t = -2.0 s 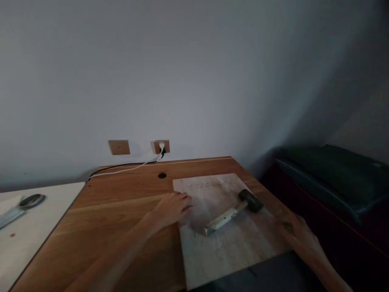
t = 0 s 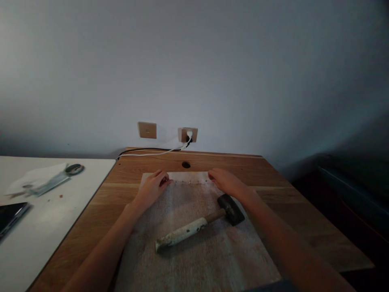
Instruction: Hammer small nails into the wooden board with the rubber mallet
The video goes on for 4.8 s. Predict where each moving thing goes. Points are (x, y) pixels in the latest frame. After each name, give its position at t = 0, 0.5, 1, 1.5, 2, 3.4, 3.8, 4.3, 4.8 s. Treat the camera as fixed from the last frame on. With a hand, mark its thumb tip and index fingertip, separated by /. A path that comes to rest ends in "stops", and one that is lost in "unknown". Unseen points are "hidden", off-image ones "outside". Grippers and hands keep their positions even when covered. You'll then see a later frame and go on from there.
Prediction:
bunch of small nails: (189, 182) (189, 182) (189, 182) (189, 182) hidden (185, 193) (186, 196) stops
left hand: (170, 180)/(168, 182) (163, 185)/(169, 185) (165, 181)/(168, 181) (173, 183)/(179, 183) (177, 180)/(176, 183) (172, 199)/(178, 188) (173, 203)/(177, 194) (167, 208)/(174, 202) (131, 262)/(141, 246)
right hand: (209, 182)/(210, 181) (202, 180)/(206, 181) (197, 182)/(199, 181) (190, 182)/(191, 183) (183, 182)/(182, 183) (197, 190)/(197, 183) (200, 190)/(194, 189) (211, 215)/(200, 204) (213, 225)/(197, 222)

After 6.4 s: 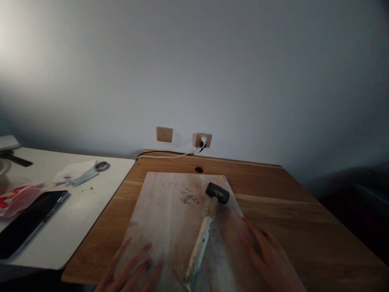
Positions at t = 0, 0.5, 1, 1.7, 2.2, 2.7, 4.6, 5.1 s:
pale wooden board: (188, 230) (148, 217) (147, 216) (210, 236) (211, 229) stops
black rubber mallet with white handle: (209, 217) (209, 217) (209, 217) (209, 217) (243, 232) (260, 224) (275, 215) (268, 223)
right hand: (245, 238)/(241, 222) (200, 235)/(199, 215) (199, 234)/(196, 218) (281, 260)/(272, 251) (242, 251)/(236, 239) (268, 255)/(264, 240) (259, 198)/(257, 204) (256, 205)/(251, 203)

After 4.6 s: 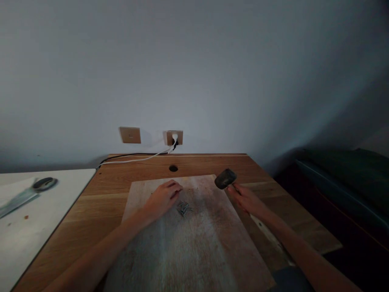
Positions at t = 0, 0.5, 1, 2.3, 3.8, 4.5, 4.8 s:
black rubber mallet with white handle: (243, 200) (240, 208) (240, 208) (240, 211) (242, 213) (228, 196) (222, 196)
left hand: (178, 192)/(183, 191) (205, 185)/(208, 185) (204, 187)/(208, 187) (189, 210)/(193, 207) (193, 186)/(195, 189) (194, 189)/(199, 178) (193, 191)/(195, 170)
right hand: (227, 187)/(227, 193) (226, 194)/(223, 193) (225, 195)/(224, 198) (228, 200)/(225, 196) (228, 200)/(225, 197) (216, 187)/(213, 188) (210, 187)/(207, 186)

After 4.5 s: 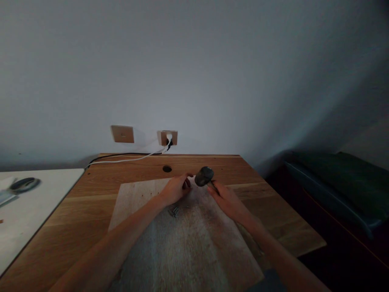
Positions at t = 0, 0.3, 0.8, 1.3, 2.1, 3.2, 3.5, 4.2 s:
black rubber mallet with white handle: (221, 197) (215, 197) (223, 215) (223, 216) (221, 214) (213, 216) stops
left hand: (187, 190)/(193, 179) (186, 192)/(189, 171) (185, 214)/(191, 210) (176, 187)/(181, 186) (178, 189)/(186, 183) (172, 193)/(179, 192) (168, 188)/(173, 186) (171, 191)/(173, 191)
right hand: (209, 188)/(206, 189) (203, 188)/(200, 187) (211, 205)/(208, 206) (211, 205)/(208, 203) (209, 204)/(209, 209) (201, 207)/(199, 208) stops

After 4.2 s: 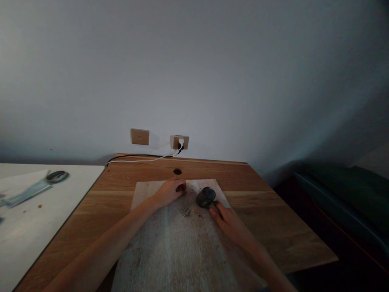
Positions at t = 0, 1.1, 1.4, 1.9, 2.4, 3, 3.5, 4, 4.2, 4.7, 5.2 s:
black rubber mallet with white handle: (222, 219) (221, 220) (220, 220) (220, 221) (221, 221) (221, 221) (220, 220) (205, 198) (202, 199) (201, 198) (218, 212)
small metal nail: hidden hidden (186, 191) (179, 186) (179, 187) (181, 188) (179, 190) (178, 190) (177, 191) hidden hidden
left hand: (182, 192)/(184, 192) (182, 212)/(188, 210) (177, 201)/(182, 202) (172, 190)/(181, 187) (172, 191)/(180, 188) (175, 192)/(182, 190) (177, 192)/(180, 191) (173, 193)/(180, 186) (173, 194)/(179, 185) (171, 197)/(177, 178) (181, 215)/(190, 212)
right hand: (211, 210)/(208, 209) (210, 211)/(208, 210) (210, 210)/(208, 210) (210, 210)/(207, 208) (210, 211)/(207, 208) (210, 210)/(207, 209) (210, 210)/(208, 211) (193, 190)/(191, 192) (190, 191)/(188, 192) (189, 190)/(187, 191) (206, 203)/(205, 206)

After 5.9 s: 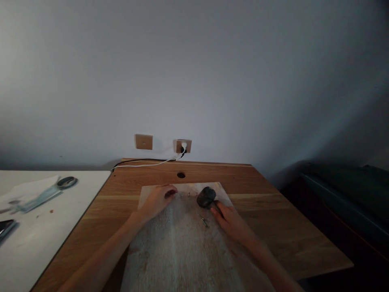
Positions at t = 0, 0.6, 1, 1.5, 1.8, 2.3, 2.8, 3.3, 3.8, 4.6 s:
black rubber mallet with white handle: (223, 218) (222, 218) (201, 201) (202, 205) (223, 215) (225, 218) (225, 219) (198, 202) (194, 202) (196, 207)
left hand: (174, 195)/(178, 195) (173, 197)/(178, 194) (170, 199)/(178, 188) (175, 203)/(175, 185) (194, 217)/(199, 217) (170, 197)/(174, 198) (166, 197)/(170, 197) (165, 197)/(171, 196) (165, 198)/(171, 186) (164, 199)/(170, 185)
right hand: (212, 209)/(210, 206) (210, 208)/(208, 209) (188, 195)/(186, 196) (192, 199)/(191, 201) (212, 207)/(212, 213) (213, 209)/(212, 213) (213, 209)/(211, 210) (186, 195)/(183, 197) (180, 194)/(178, 194) (185, 202)/(185, 206)

